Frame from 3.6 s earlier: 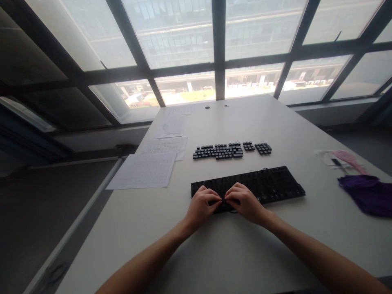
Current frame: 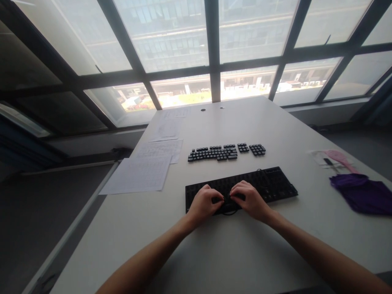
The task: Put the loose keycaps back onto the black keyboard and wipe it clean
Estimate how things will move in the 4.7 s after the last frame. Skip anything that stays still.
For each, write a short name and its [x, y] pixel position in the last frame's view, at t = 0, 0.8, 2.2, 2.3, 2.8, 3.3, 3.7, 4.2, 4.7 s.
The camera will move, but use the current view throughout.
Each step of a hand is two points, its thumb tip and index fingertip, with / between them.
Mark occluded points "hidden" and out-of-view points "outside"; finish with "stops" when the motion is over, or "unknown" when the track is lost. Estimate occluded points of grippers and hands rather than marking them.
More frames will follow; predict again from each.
black keycap: hidden hidden [218, 162] [218, 163] [220, 164] [234, 196] [233, 200] [233, 201] hidden
black keycap: hidden hidden [221, 161] [221, 161] [224, 163] [240, 188] [239, 197] stops
left hand: [222, 203]/[224, 202] [226, 205]/[228, 205] [218, 163]/[219, 163] [219, 164]/[220, 164] [223, 166]/[223, 165] [234, 198]/[236, 195] [234, 201]/[236, 201] [236, 200]/[235, 204] [236, 200]/[233, 204]
right hand: [231, 197]/[230, 199] [230, 203]/[231, 206] [223, 160]/[221, 162] [223, 161]/[222, 164] [225, 165]/[223, 167] [241, 188]/[241, 190] [240, 197]/[239, 200] stops

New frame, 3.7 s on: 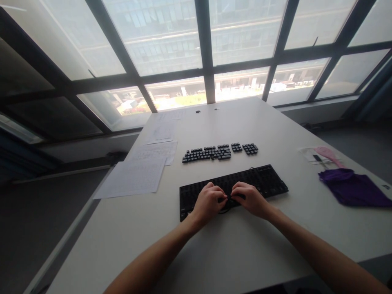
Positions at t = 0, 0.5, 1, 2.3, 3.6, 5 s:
left hand: [227, 200]/[229, 200] [229, 198]/[228, 203] [229, 199]/[227, 203] [213, 160]/[212, 158] [214, 167]/[212, 168] [213, 158]/[212, 157]

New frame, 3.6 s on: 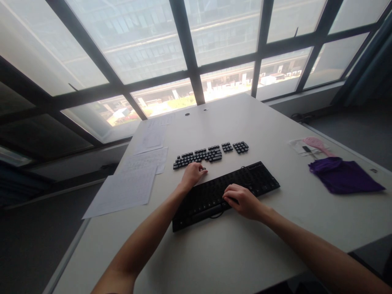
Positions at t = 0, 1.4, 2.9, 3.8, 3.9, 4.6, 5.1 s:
black keycap: [205, 170] [204, 160] hidden hidden hidden hidden hidden
black keycap: hidden hidden [210, 162] [228, 191] [229, 193] stops
black keycap: hidden hidden [217, 159] [230, 174] [233, 178] [235, 185] [234, 186]
left hand: [206, 171]/[204, 171] [204, 161]/[204, 160] [210, 163]/[212, 162] [226, 190]/[230, 190] [227, 193]/[231, 193] [230, 199]/[234, 199] [227, 196]/[229, 194]
right hand: [225, 198]/[224, 203] [226, 198]/[225, 203] [219, 160]/[218, 162] [234, 176]/[232, 177] [236, 179]/[234, 180] [239, 187]/[237, 188] [239, 188]/[237, 188]

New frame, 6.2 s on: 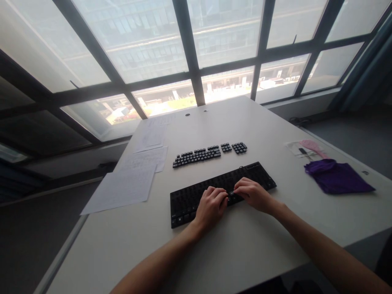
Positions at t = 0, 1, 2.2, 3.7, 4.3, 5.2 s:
black keycap: hidden hidden hidden [236, 153] [233, 157] [252, 188]
black keycap: hidden hidden hidden [241, 151] [240, 154] [256, 186]
left hand: [227, 198]/[230, 195] [229, 200]/[234, 193] [226, 204]/[231, 196] [238, 150]/[238, 151] [233, 157]/[235, 157] [253, 189]/[255, 189]
right hand: [237, 192]/[234, 197] [237, 191]/[233, 197] [245, 197]/[232, 193] [243, 150]/[240, 152] [241, 154]/[241, 156] [257, 186]/[255, 189]

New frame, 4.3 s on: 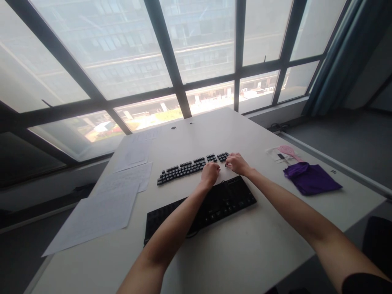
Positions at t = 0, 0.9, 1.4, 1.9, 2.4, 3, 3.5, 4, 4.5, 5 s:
black keycap: [219, 168] [238, 199] [240, 199] [239, 201] hidden hidden hidden hidden hidden hidden
black keycap: [226, 165] [241, 197] [242, 196] [241, 197] [242, 198] hidden hidden hidden hidden hidden
black keycap: hidden hidden hidden hidden hidden [229, 160] [230, 159] [246, 193] [246, 197] [244, 196]
left hand: [219, 169]/[221, 168] [240, 201]/[241, 200] [241, 202]/[242, 200] [240, 200]/[241, 201] [241, 201]/[241, 205] [240, 201]/[242, 198] [240, 202]/[242, 199] stops
right hand: [227, 165]/[227, 167] [242, 196]/[241, 200] [242, 196]/[241, 202] [243, 196]/[241, 203] [248, 197]/[241, 202] [239, 166]/[234, 166] [232, 161]/[231, 161] [248, 194]/[246, 194] [248, 196]/[247, 200] [247, 194]/[246, 196]

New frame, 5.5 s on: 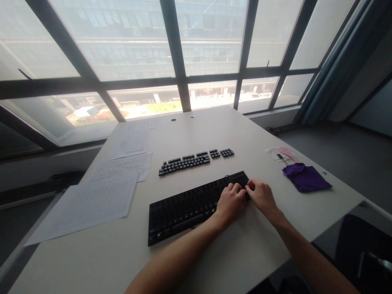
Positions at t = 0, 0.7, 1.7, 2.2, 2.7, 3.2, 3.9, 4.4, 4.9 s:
wide black keycap: hidden hidden hidden [162, 175] [162, 175] [162, 177] [157, 184] [155, 227] [154, 230]
black keycap: hidden hidden hidden hidden hidden [168, 175] [167, 182] [163, 222] [163, 225]
left hand: [244, 197]/[246, 193] [244, 196]/[245, 195] [245, 196]/[245, 194] [243, 194]/[243, 184] [160, 177]/[162, 174] [161, 179]/[165, 177] [156, 187]/[158, 182] [154, 230]/[157, 227] [154, 231]/[159, 229]
right hand: [248, 186]/[248, 188] [250, 188]/[249, 191] [252, 190]/[249, 189] [251, 191]/[249, 186] [188, 179]/[183, 179] [169, 174]/[169, 177] [168, 182]/[167, 184] [165, 224]/[161, 228] [165, 225]/[162, 230]

